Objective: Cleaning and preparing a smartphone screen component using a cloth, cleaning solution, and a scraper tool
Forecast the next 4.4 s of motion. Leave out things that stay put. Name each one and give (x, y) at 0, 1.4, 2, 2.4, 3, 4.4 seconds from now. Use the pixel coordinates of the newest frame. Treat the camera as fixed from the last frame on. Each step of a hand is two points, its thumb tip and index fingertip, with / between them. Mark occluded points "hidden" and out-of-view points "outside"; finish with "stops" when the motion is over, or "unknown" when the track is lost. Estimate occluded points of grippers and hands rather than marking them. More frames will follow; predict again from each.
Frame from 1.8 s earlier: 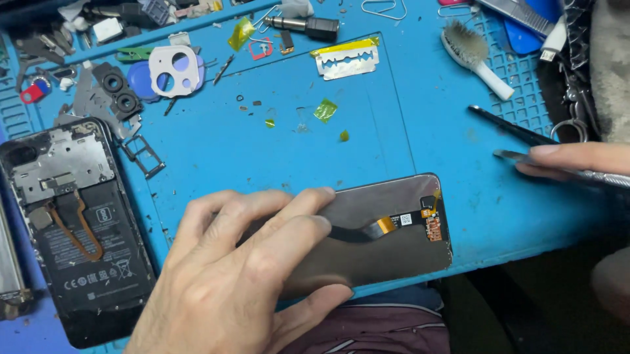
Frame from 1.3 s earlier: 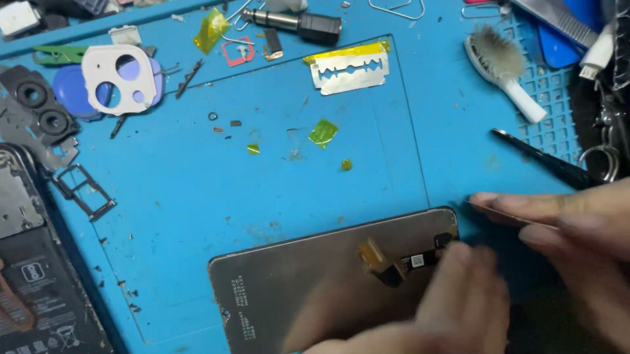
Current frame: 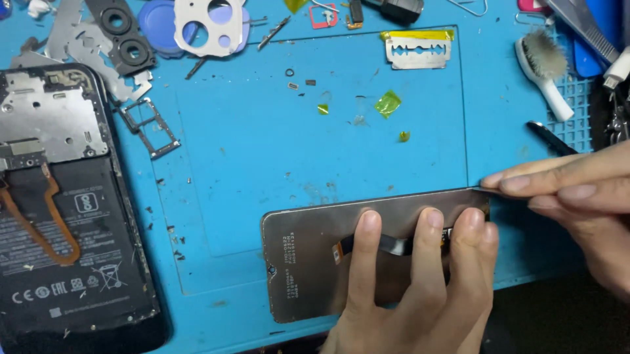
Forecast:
thin metal scraper tool: (566, 200) (551, 193) (560, 189) (536, 189) (520, 191) (516, 189)
left hand: (493, 236)/(489, 219) (493, 240)/(484, 217) (490, 252)/(488, 222) (486, 251)/(479, 226) (481, 257)/(477, 218) (477, 259)/(476, 213)
right hand: (533, 189)/(504, 191) (540, 184)/(526, 193) (532, 179)/(504, 182) (495, 180)/(460, 175) (502, 176)/(477, 187) (472, 180)/(444, 181)

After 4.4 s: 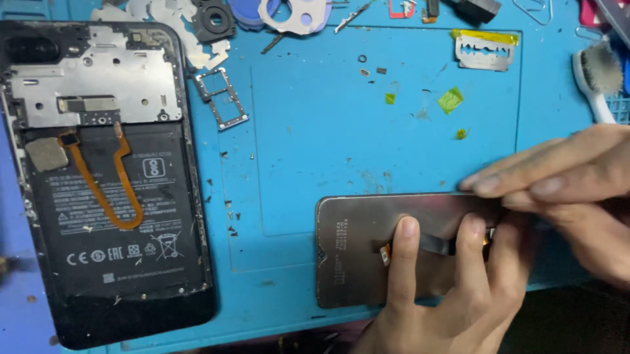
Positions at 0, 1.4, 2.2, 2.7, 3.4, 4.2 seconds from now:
thin metal scraper tool: (551, 200) (543, 201) (484, 194) (473, 200) (528, 174) (552, 197)
left hand: (522, 262)/(525, 218) (514, 261)/(515, 228) (491, 254)/(499, 217) (497, 268)/(514, 213) (497, 265)/(497, 228) (503, 259)/(509, 227)
right hand: (507, 187)/(477, 187) (541, 195)/(490, 190) (466, 187)/(464, 192) (457, 202)/(444, 201) (524, 161)/(492, 167) (549, 185)/(519, 188)

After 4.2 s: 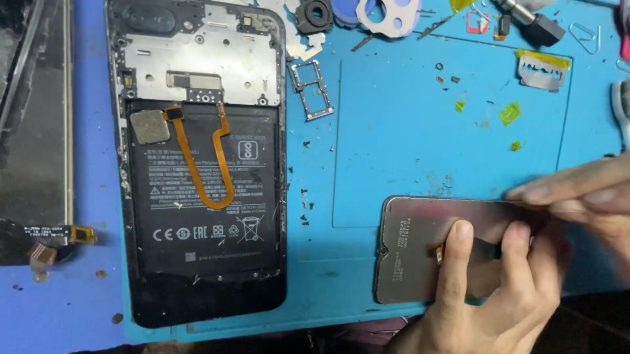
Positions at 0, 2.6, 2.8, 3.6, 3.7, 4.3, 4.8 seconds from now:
smartphone screen panel with silver back: (471, 252) (482, 251) (483, 247) (482, 241) (487, 244) (506, 260) (542, 273)
thin metal scraper tool: (586, 208) hidden hidden (545, 319) (616, 174) (621, 238) outside
left hand: (548, 262)/(553, 233) (560, 258)/(561, 232) (559, 289)/(559, 242) (539, 309)/(583, 273) (554, 313)/(600, 268) (591, 326)/outside (620, 333)/outside
right hand: (584, 197)/(552, 199) (449, 199)/(426, 213) (484, 254)/(460, 258) (592, 309)/(481, 222) outside/(534, 180) outside/(602, 226) outside

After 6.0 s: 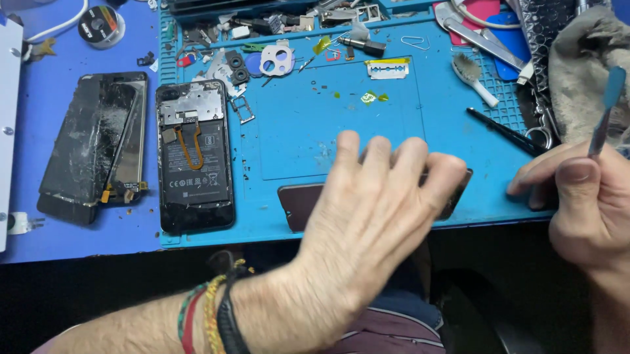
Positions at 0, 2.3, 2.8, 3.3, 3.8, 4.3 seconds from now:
smartphone screen panel with silver back: (372, 200) (348, 222) (347, 221) (341, 221) stops
thin metal scraper tool: (596, 148) hidden (461, 217) (454, 232) (437, 227) (422, 200)
left hand: (412, 177)/(428, 170) (374, 218)/(377, 195) (368, 214)/(376, 196) (361, 214)/(369, 197) (356, 214)/(366, 195) (353, 211)/(366, 194)

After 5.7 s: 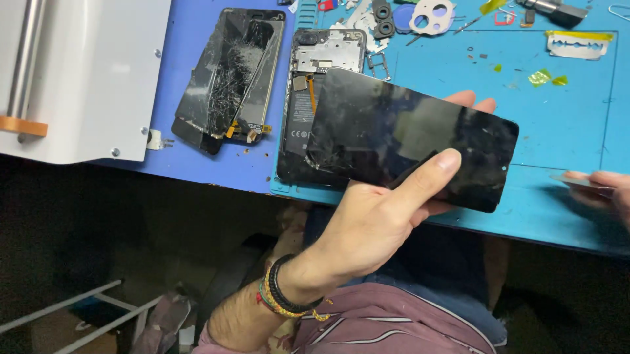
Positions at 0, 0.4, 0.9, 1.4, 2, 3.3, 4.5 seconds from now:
smartphone screen panel with silver back: (411, 141) (490, 261) (462, 230) (456, 215) (457, 220) (450, 216) (453, 224)
thin metal scraper tool: hidden outside (619, 211) (602, 218) (599, 203) (588, 192) (595, 187)
left hand: (452, 158)/(474, 102) (507, 225)/(531, 205) (481, 227)/(503, 204) (487, 244)/(510, 188) (489, 238)/(503, 193) (467, 216)/(494, 186) (472, 224)/(496, 195)

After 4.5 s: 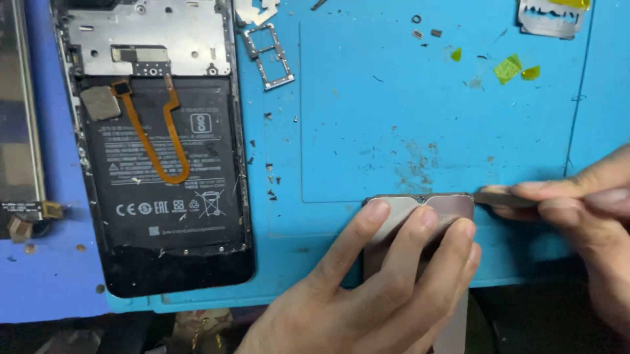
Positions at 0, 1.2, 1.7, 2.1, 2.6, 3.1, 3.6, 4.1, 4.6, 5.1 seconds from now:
thin metal scraper tool: (571, 205) (568, 187) (566, 185) (549, 179) (569, 183) (566, 174) (555, 166) (560, 164) (556, 168) (557, 171)
left hand: (442, 288)/(469, 242) (447, 301)/(473, 248) (439, 301)/(467, 248) (438, 296)/(465, 245) (439, 295)/(468, 248) (450, 305)/(470, 255) (443, 310)/(469, 250) (447, 312)/(471, 253) (482, 275)/(448, 261) (487, 271)/(455, 263)
right hand: (539, 188)/(519, 191) (527, 167)/(507, 174) (531, 170)/(523, 178) (529, 169)/(519, 166) (539, 168)/(520, 177) (526, 169)/(558, 160) (551, 175)/(561, 163) (519, 168)/(567, 152) (534, 168)/(556, 149) (530, 166)/(532, 169)

